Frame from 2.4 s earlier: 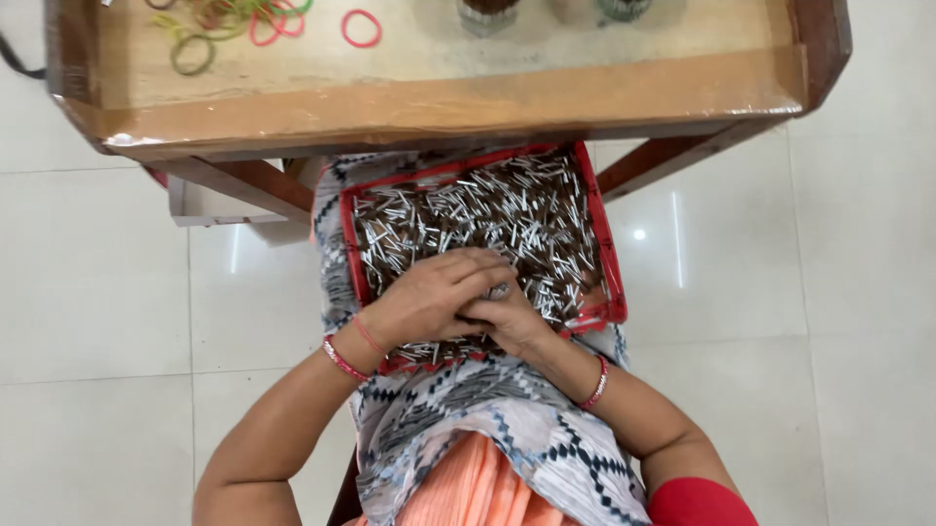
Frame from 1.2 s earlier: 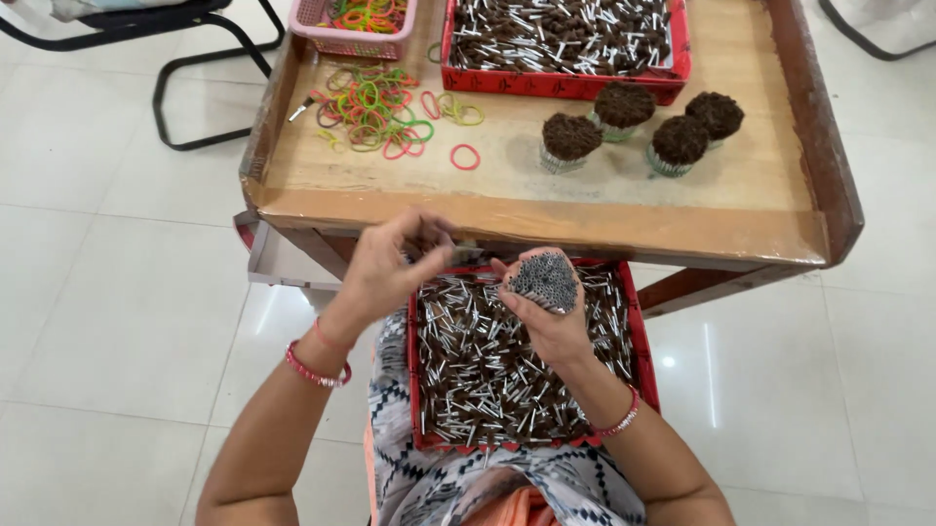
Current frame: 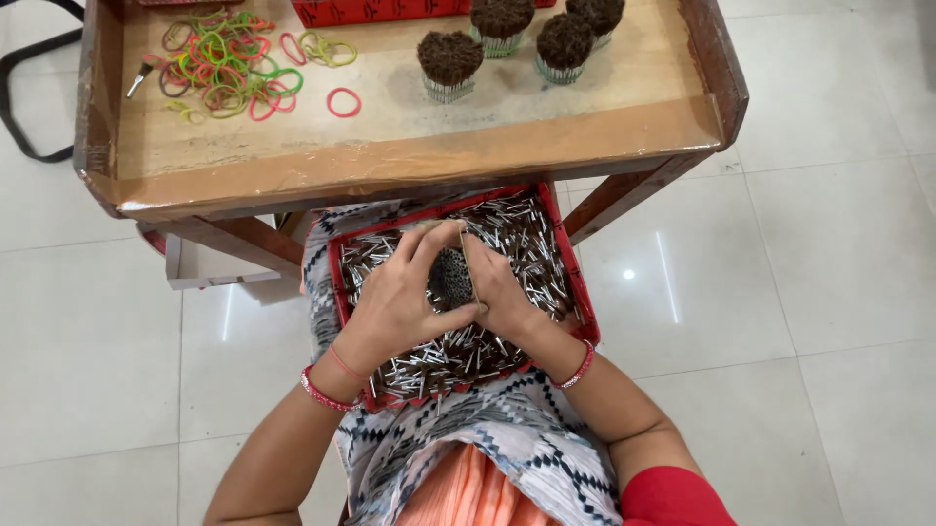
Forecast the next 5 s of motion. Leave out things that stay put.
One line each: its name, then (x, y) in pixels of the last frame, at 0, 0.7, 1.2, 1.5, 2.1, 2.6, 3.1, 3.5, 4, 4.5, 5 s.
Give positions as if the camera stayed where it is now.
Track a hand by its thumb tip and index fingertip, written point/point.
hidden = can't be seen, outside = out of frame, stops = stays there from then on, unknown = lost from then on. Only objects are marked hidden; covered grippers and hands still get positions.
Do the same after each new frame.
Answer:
thick round bundle of brown brush heads with metal ferrules: (452, 278) (479, 245) (484, 268) (488, 254) (388, 78) (368, 67) (359, 78) (386, 63) (372, 43) (359, 21) (384, 50)
yellow-green rubber band: (471, 267) (485, 273) (485, 283) (489, 268) hidden hidden hidden hidden hidden hidden hidden
left hand: (476, 307)/(454, 221) (438, 280)/(436, 218) (469, 300)/(499, 239) (474, 293)/(504, 242) (405, 124)/(382, 13) (374, 97)/(345, 41) (371, 110)/(348, 55) (383, 109)/(353, 32) (429, 50)/(420, 40) (402, 42)/outside (430, 69)/(400, 3)
right hand: (454, 284)/(453, 235) (457, 278)/(460, 236) (456, 298)/(458, 239) (461, 282)/(454, 230) (413, 102)/(417, 33) (408, 110)/(390, 47) (390, 110)/(379, 53) (408, 112)/(410, 51) (458, 74)/(457, 47) (462, 80)/(458, 60) (459, 78)/(455, 59)

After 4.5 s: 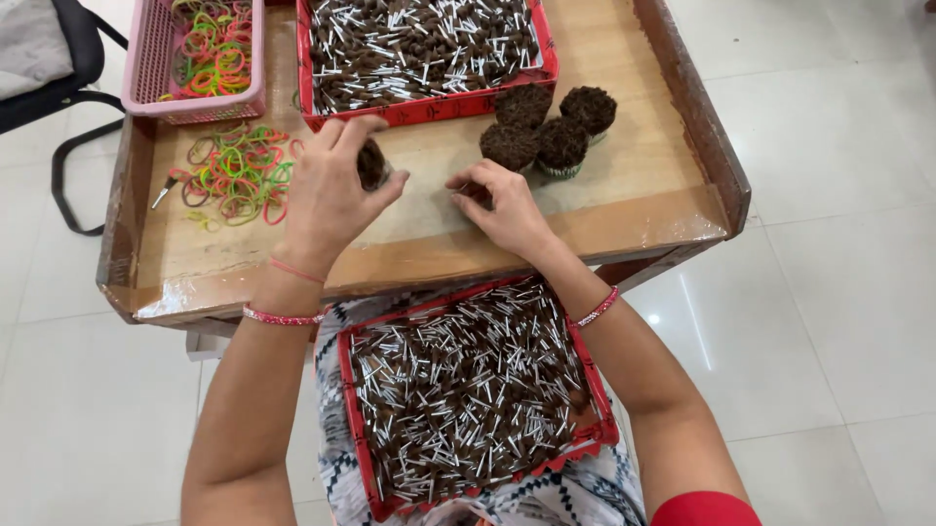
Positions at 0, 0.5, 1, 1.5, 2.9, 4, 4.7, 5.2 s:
thick round bundle of brown brush heads with metal ferrules: (369, 165) (389, 184) (395, 197) (396, 190) (389, 181) (373, 209) (388, 202) (388, 202)
small loose bunch of brown brush heads with metal ferrules: (471, 191) (470, 192) (470, 190) (470, 191) (469, 199) (451, 190) (500, 370) (460, 413)
left hand: (404, 176)/(380, 125) (428, 194)/(402, 148) (418, 212)/(421, 177) (428, 203)/(422, 174) (408, 197)/(393, 144) (383, 207)/(384, 181) (369, 290)/(367, 282) (365, 361)/(361, 350)
right hand: (457, 199)/(452, 184) (454, 198)/(450, 184) (455, 199)/(451, 185) (454, 204)/(451, 189) (454, 202)/(451, 189) (445, 195)/(432, 179) (499, 368)/(484, 371) (465, 397)/(446, 403)

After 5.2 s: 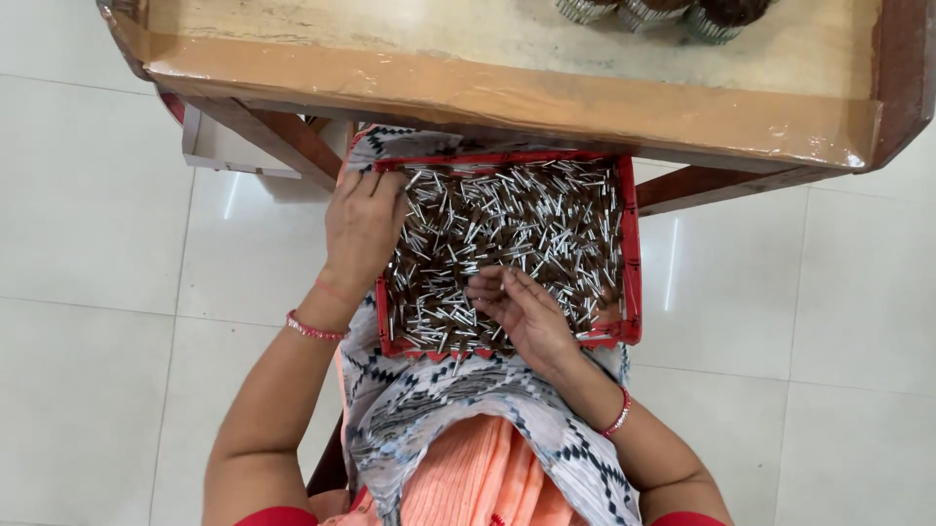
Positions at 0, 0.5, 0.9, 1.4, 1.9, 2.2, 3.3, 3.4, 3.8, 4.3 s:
small loose bunch of brown brush heads with metal ferrules: (500, 286) (502, 294) (484, 296) (492, 304) (496, 286) (497, 288) (485, 288) (495, 285) (529, 272) (471, 310)
left hand: (404, 198)/(402, 184) (434, 223)/(439, 206) (457, 295)/(464, 280) (404, 264)/(416, 256) (414, 281)/(421, 267) (413, 281)/(419, 274) (476, 315)/(487, 253) (457, 300)/(457, 249) (407, 318)/(429, 301) (442, 333)/(462, 309)
right hand: (512, 272)/(486, 270) (501, 281)/(486, 293) (494, 285)/(471, 288) (486, 299)/(472, 307) (497, 275)/(483, 297) (501, 275)/(487, 299) (487, 280)/(470, 287) (498, 272)/(482, 281) (526, 266)/(502, 276) (481, 295)/(459, 306)

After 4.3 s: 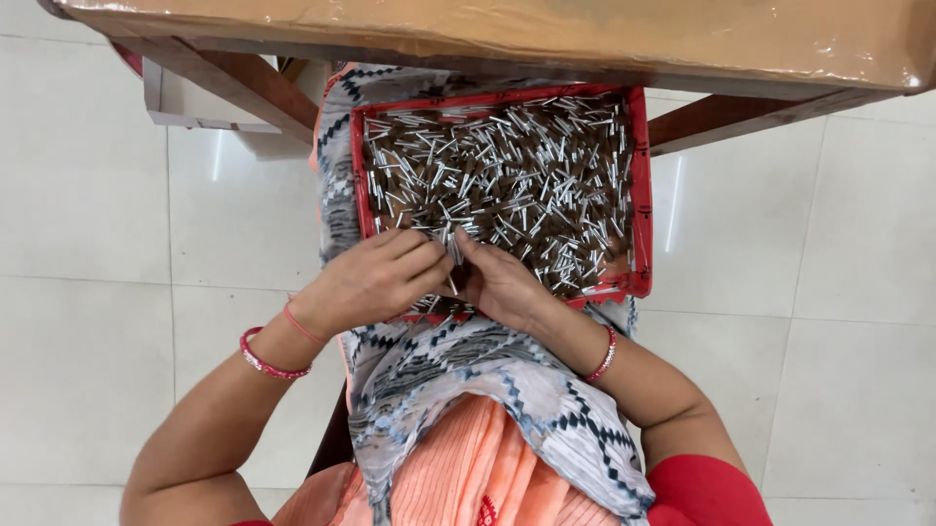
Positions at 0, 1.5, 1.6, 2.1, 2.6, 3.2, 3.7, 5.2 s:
small loose bunch of brown brush heads with metal ferrules: (456, 254) (486, 248) (485, 246) (475, 232) (473, 236) (466, 242) (479, 231) (487, 244)
left hand: (425, 281)/(445, 255) (393, 203)/(392, 186) (391, 192)/(391, 185) (443, 267)/(469, 249) (450, 242)/(446, 231) (446, 239)/(460, 218) (472, 267)/(469, 207) (437, 211)/(434, 197)
right hand: (468, 237)/(444, 249) (477, 244)/(460, 253) (479, 239)/(459, 247) (472, 228)/(456, 224) (463, 241)/(452, 237) (446, 251)/(441, 250) (468, 230)/(450, 231) (478, 236)/(464, 234)

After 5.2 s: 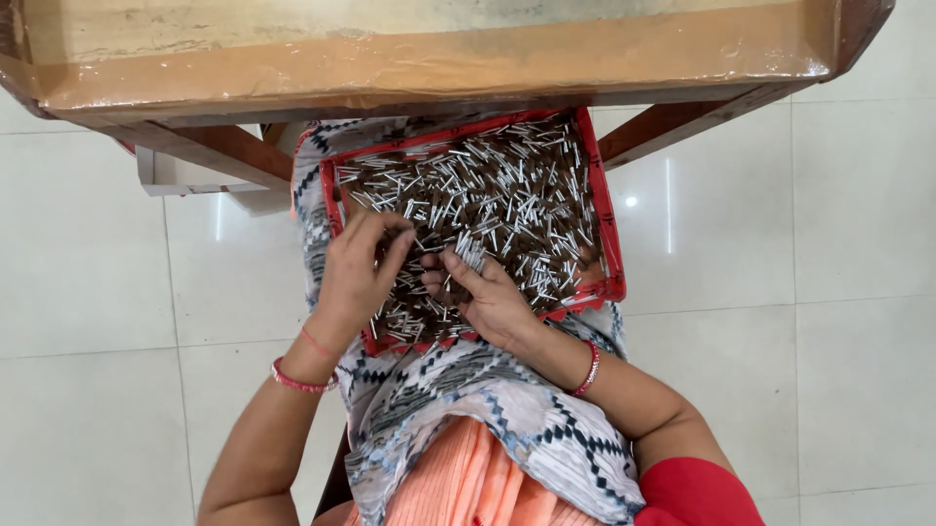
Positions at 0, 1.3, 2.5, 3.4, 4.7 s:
left hand: (408, 237)/(404, 224) (466, 310)/(485, 251) (397, 197)/(394, 178) (430, 263)/(436, 240) (413, 237)/(412, 200)
right hand: (456, 255)/(444, 255) (462, 275)/(448, 272) (457, 255)/(440, 253) (469, 231)/(444, 243) (432, 273)/(421, 246)

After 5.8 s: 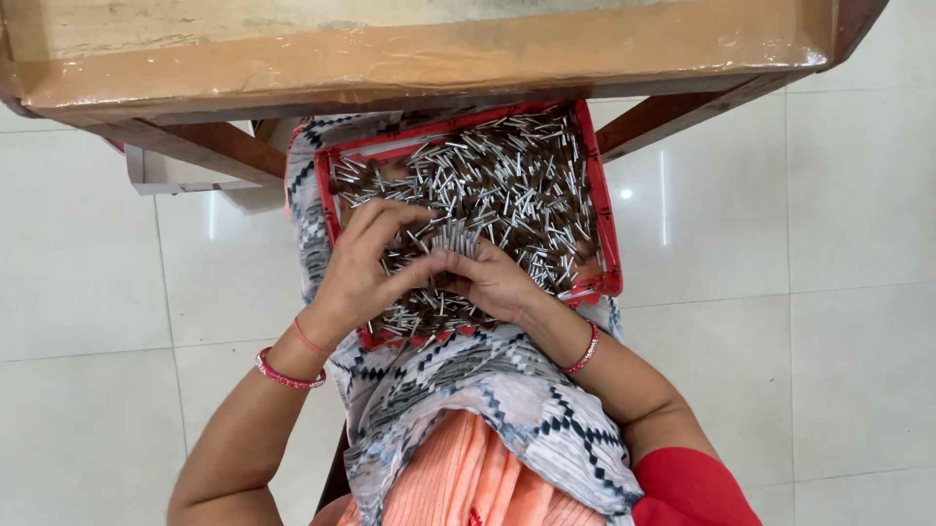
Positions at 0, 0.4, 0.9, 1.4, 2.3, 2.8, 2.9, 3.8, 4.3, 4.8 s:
small loose bunch of brown brush heads with metal ferrules: (455, 247) (453, 256) (457, 251) (444, 246) (456, 251) (465, 242) (463, 240) (445, 250) (475, 243) (444, 249)
left hand: (440, 262)/(428, 213) (447, 300)/(466, 230) (346, 184)/(364, 156) (405, 260)/(416, 236) (340, 184)/(330, 178) (345, 194)/(340, 172) (345, 192)/(341, 176) (420, 293)/(437, 267) (380, 241)/(400, 210) (417, 279)/(441, 253)
right hand: (447, 250)/(432, 249) (436, 269)/(423, 258) (441, 252)/(444, 268) (443, 230)/(422, 242) (439, 254)/(429, 258) (447, 241)/(436, 240) (445, 240)/(434, 239) (444, 248)/(430, 253) (456, 245)/(445, 241) (445, 244)/(435, 246)

